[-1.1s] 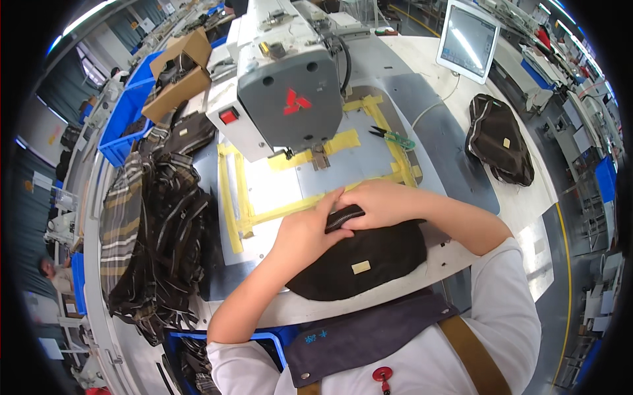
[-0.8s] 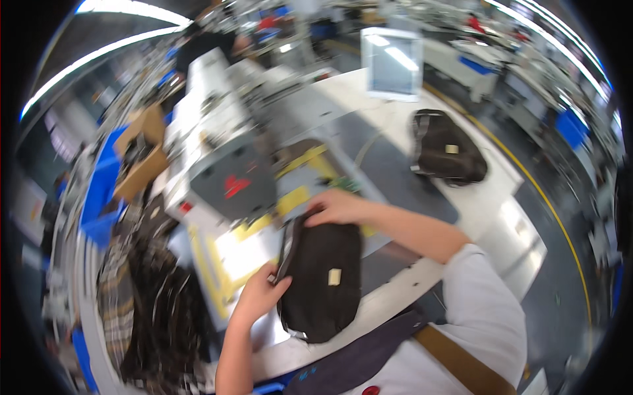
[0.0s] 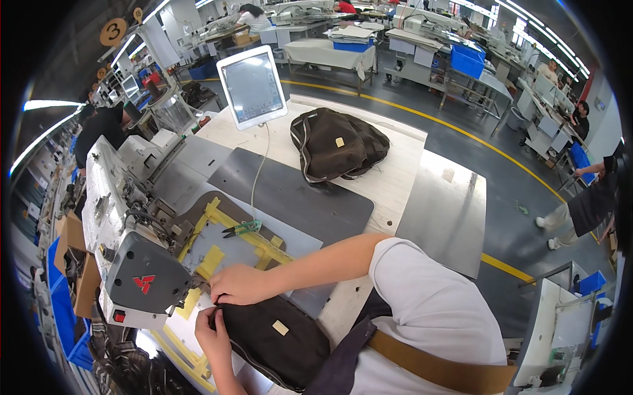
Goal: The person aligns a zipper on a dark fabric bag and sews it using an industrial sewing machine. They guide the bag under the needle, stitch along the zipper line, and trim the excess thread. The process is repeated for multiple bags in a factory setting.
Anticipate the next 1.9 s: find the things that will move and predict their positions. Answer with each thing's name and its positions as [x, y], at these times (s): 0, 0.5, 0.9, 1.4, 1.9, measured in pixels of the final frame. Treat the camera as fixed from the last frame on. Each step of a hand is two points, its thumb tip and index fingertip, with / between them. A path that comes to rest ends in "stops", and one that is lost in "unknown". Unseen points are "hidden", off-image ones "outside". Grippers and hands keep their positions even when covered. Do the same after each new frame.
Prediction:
dark zippered fabric bag with gold label: [271, 341] [281, 329] stops
left hand: [217, 312]/[215, 311] [220, 309]/[221, 310] [227, 308]/[228, 306] [230, 309]/[230, 308] [232, 307]/[228, 305]
right hand: [222, 303]/[218, 301] [221, 299]/[220, 298] [225, 297]/[220, 293] [235, 301]/[229, 301] [237, 300]/[232, 297]

